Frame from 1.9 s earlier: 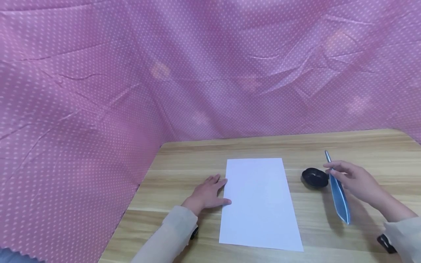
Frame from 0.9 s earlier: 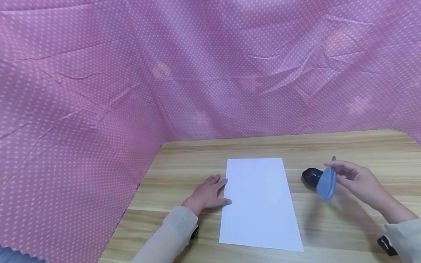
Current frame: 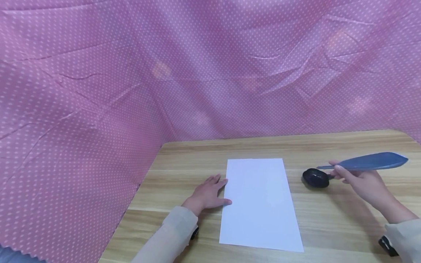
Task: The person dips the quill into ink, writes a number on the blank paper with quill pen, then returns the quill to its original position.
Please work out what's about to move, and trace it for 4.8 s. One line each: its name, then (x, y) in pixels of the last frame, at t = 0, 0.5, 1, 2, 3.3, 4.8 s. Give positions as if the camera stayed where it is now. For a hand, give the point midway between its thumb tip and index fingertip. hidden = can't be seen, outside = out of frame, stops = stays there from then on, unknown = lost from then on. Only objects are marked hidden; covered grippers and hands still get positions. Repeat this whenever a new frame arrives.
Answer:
blue feather quill pen: (364, 162) (359, 163) (356, 164) (356, 163) (324, 154) (290, 164)
right hand: (331, 164) (330, 169) (328, 174) (329, 171) (297, 162) (272, 171)

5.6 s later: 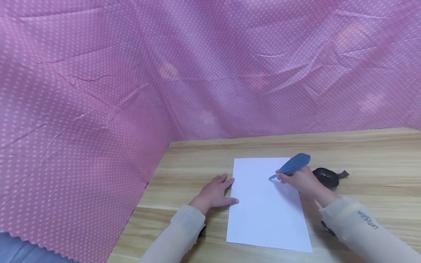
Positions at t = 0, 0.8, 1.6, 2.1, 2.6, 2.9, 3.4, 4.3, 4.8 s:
blue feather quill pen: (291, 166) (287, 171) (286, 177) (287, 181) (289, 184) (293, 186) (301, 186) (312, 181) (314, 179)
right hand: (274, 173) (269, 179) (267, 188) (268, 192) (271, 198) (274, 200) (282, 200) (292, 194) (293, 192)

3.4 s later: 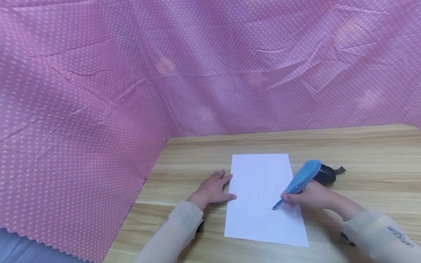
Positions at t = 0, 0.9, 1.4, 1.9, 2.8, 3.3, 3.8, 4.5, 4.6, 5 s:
blue feather quill pen: (299, 183) (310, 178) (311, 176) (311, 175) (305, 170) (297, 169) (292, 168) (286, 172) (286, 173) (284, 175)
right hand: (280, 196) (290, 191) (291, 189) (289, 186) (283, 180) (277, 179) (273, 178) (268, 182) (267, 183) (265, 186)

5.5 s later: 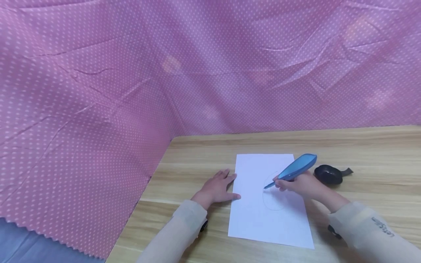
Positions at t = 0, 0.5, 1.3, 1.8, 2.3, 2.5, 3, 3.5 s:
blue feather quill pen: (293, 170) (302, 163) (329, 154) (348, 151) (365, 151) (372, 151) (368, 160) (362, 184)
right hand: (272, 180) (279, 173) (301, 161) (318, 157) (333, 156) (338, 156) (340, 160) (343, 169)

